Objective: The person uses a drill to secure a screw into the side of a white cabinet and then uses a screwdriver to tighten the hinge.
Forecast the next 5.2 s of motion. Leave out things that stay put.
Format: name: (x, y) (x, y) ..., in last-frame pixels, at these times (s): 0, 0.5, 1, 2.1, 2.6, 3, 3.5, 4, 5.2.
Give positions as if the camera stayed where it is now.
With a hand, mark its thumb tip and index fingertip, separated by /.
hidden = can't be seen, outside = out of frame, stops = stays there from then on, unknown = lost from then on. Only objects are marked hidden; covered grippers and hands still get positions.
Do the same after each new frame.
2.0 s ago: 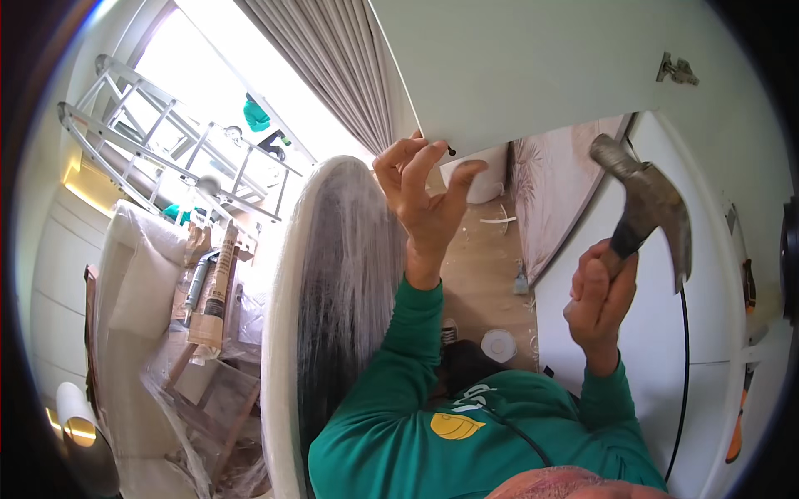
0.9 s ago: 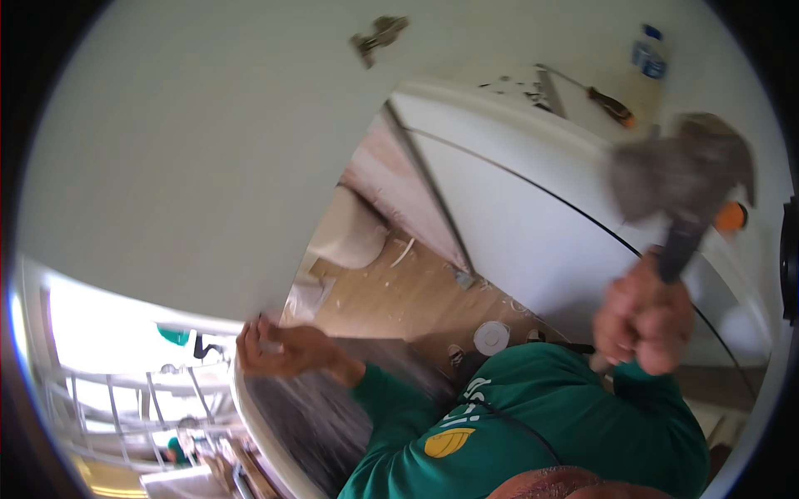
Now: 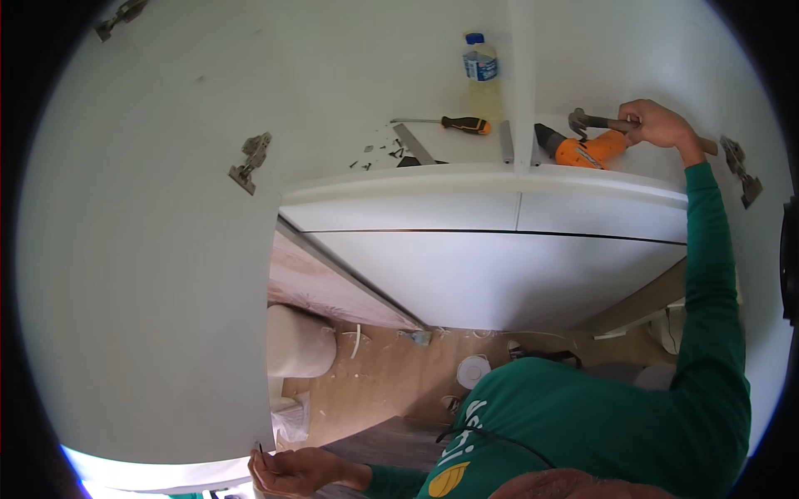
claw hammer with wooden handle: (630, 127) (626, 126) (589, 139) stops
orange cordless drill: (582, 151) (582, 151) (587, 146) hidden hidden (631, 124) (644, 170) (640, 170) (634, 163)
left hand: (259, 462)/(252, 460) (352, 99)/(350, 93) (371, 141)/(367, 137) (400, 142)/(389, 145) (372, 129)/(375, 127) (373, 138)/(374, 134) (394, 134)/(397, 134) (399, 127)/(398, 128) (385, 132)/(392, 135)
right hand: (633, 144)/(631, 127) (630, 135)/(620, 110) (610, 169)/(593, 138) unknown

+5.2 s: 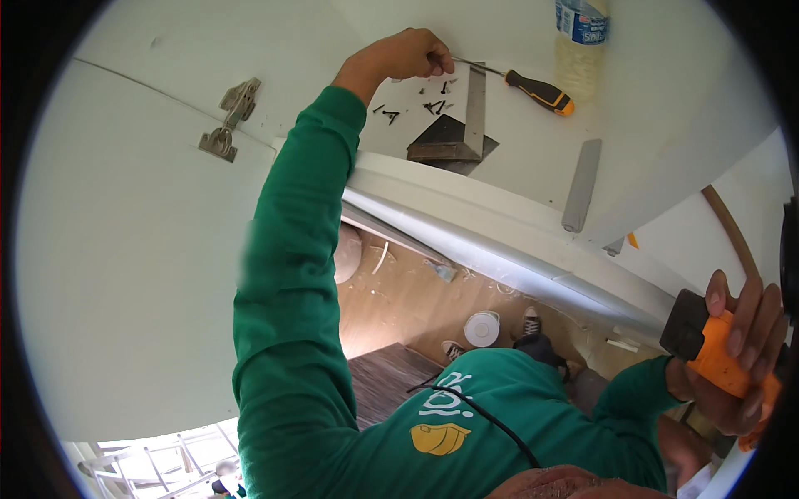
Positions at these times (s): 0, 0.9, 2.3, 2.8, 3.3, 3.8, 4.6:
orange cordless drill: (724, 353) (698, 455) (378, 358) (399, 353) (383, 383) (356, 386) (344, 391)
white cabinet door: (125, 262) (125, 262) (125, 262) (125, 262) (125, 262) (125, 262) (207, 258)
small silver screw: hidden (262, 95) (273, 390) (278, 389) (264, 395) (242, 391) (242, 388)
left hand: (435, 68)/(445, 71) (259, 98)/(266, 94) (268, 397)/(268, 389) (271, 396)/(273, 386) (261, 402)/(263, 392) (249, 399)/(249, 388) (244, 398)/(246, 386)
right hand: (733, 421)/(745, 378) (684, 486)/(731, 414) (376, 386)/(364, 371) (393, 374)/(383, 364) (374, 390)/(361, 379) (353, 397)/(341, 387) (345, 403)/(332, 393)

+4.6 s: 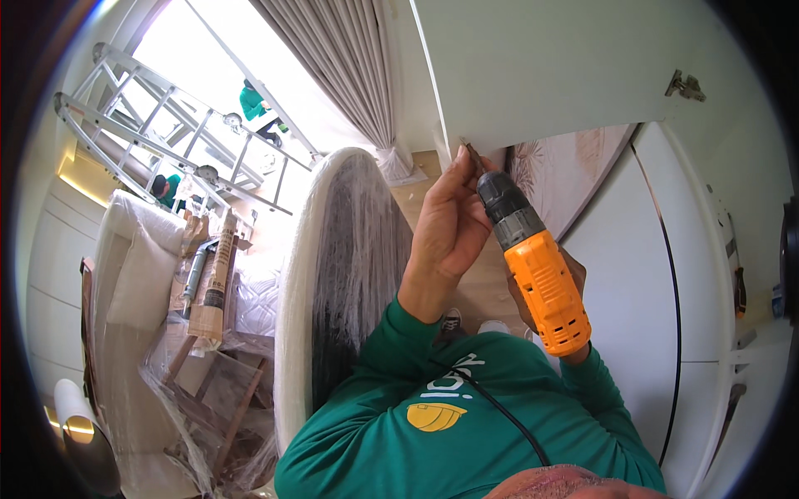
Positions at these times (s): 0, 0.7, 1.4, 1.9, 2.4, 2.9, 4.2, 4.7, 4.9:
right hand: (514, 271)/(522, 254) (514, 277)/(523, 257) (511, 282)/(523, 259) (510, 281)/(524, 260) (512, 282)/(525, 266) (521, 279)/(524, 266) (517, 284)/(518, 268) (519, 286)/(517, 268) (516, 290)/(523, 268)

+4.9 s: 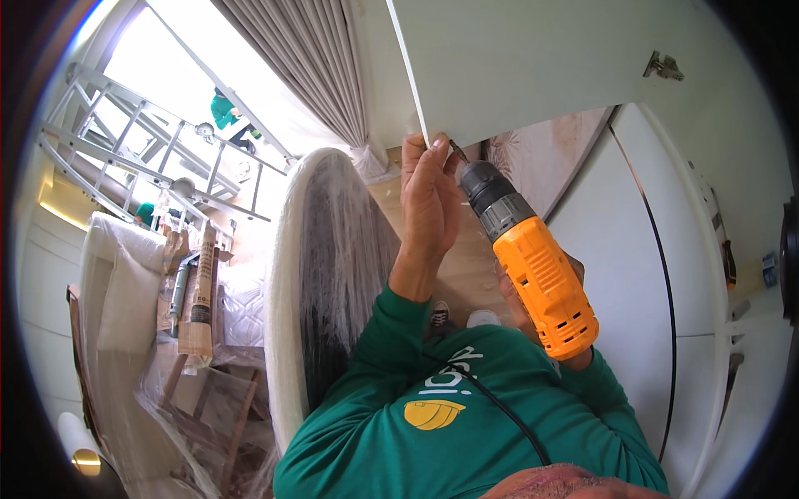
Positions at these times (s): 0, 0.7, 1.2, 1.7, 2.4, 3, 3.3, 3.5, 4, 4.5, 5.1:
orange cordless drill: (531, 254) (537, 257) (539, 257) (535, 256) (540, 246) (555, 242) (557, 238) (557, 232) (566, 234) (570, 232) (563, 242)
small silver screw: (451, 142) (450, 140) (452, 140) (451, 139) (451, 136) (464, 132) stops
left hand: (423, 139)/(437, 136) (446, 151)/(436, 123) (450, 153)/(437, 123) (451, 153)/(439, 123) (451, 149)/(444, 123) (455, 148)/(450, 122) (454, 147)/(449, 122) (452, 145)/(447, 120) (451, 146)/(447, 121) (459, 141)/(443, 110) (459, 149)/(437, 113)
right hand: (505, 280)/(509, 257) (516, 268)/(514, 247) (514, 272)/(519, 246) (505, 281)/(518, 251) (511, 264)/(524, 251) (525, 263)/(526, 259) (524, 262)/(527, 261) (514, 264)/(532, 248) (525, 263)/(530, 254) (528, 263)/(530, 247) (531, 264)/(533, 263)

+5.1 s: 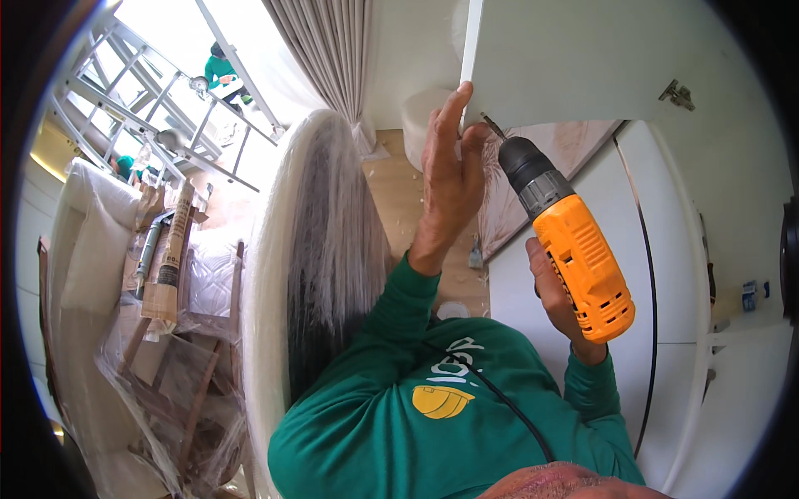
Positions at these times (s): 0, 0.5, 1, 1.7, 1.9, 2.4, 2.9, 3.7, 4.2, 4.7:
orange cordless drill: (568, 235) (563, 237) (555, 244) (729, 398) (708, 483) (679, 488) outside (569, 224) (558, 226) (568, 237)
white cabinet door: (568, 57) (575, 64) (584, 64) (574, 55) stops
small silver screw: (483, 115) (483, 118) hidden hidden hidden hidden hidden hidden hidden (499, 209)
small dark metal knob: hidden hidden hidden hidden hidden hidden hidden (516, 174) (498, 198) (509, 202)
left hand: (480, 128)/(468, 87) (477, 126)/(491, 107) (469, 124)/(482, 113) (489, 197)/(496, 180) (589, 226)/(602, 217) (698, 189)/(694, 180) (675, 182)/(674, 178) (497, 172)/(501, 167) (486, 216)/(502, 211) (500, 211)/(498, 200)
right hand: (534, 251)/(536, 251) (532, 262)/(535, 247) (533, 267)/(543, 250) (691, 380)/(708, 360) (691, 460)/(708, 452) outside outside (521, 197)/(539, 185) (500, 208)/(508, 198) (507, 209)/(521, 202)

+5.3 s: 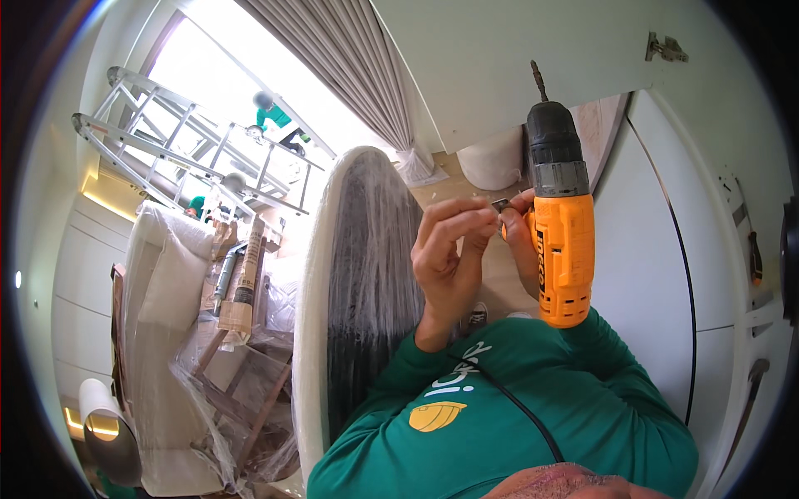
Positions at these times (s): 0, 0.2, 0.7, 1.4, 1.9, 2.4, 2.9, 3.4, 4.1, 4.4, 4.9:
orange cordless drill: (562, 220) (561, 221) (553, 224) (551, 221) (564, 224) (560, 211) (556, 196) (553, 195) (531, 154) (534, 148) (540, 164)
white cabinet door: (512, 52) (512, 52) (512, 52) (512, 52) (512, 52) (512, 52) (512, 52) (512, 52) (504, 22) (501, 15) (512, 16)
small silver screw: hidden hidden hidden hidden (502, 202) (494, 182) (490, 176) hidden hidden hidden hidden
small dark metal knob: (501, 203) (498, 207) (493, 205) (489, 204) (493, 188) (499, 176) (494, 171) (489, 167) (479, 140) (478, 141) (481, 149)
left hand: (484, 222)/(484, 209) (492, 226)/(493, 214) (486, 225)/(487, 210) (481, 218)/(480, 208) (482, 205)/(479, 194) (482, 191)/(474, 171) (482, 183)/(486, 173) (475, 175)/(460, 157) (468, 147)/(440, 124) (462, 143)/(433, 103) (467, 156)/(463, 138)
right hand: (511, 215)/(517, 204) (504, 216)/(509, 210) (506, 212)/(512, 203) (500, 211)/(505, 201) (511, 217)/(527, 188) (510, 188)/(517, 176) (489, 173)/(501, 164) (487, 172)/(504, 157) (491, 150)/(503, 137) (490, 146)/(492, 140) (498, 156)/(503, 143)

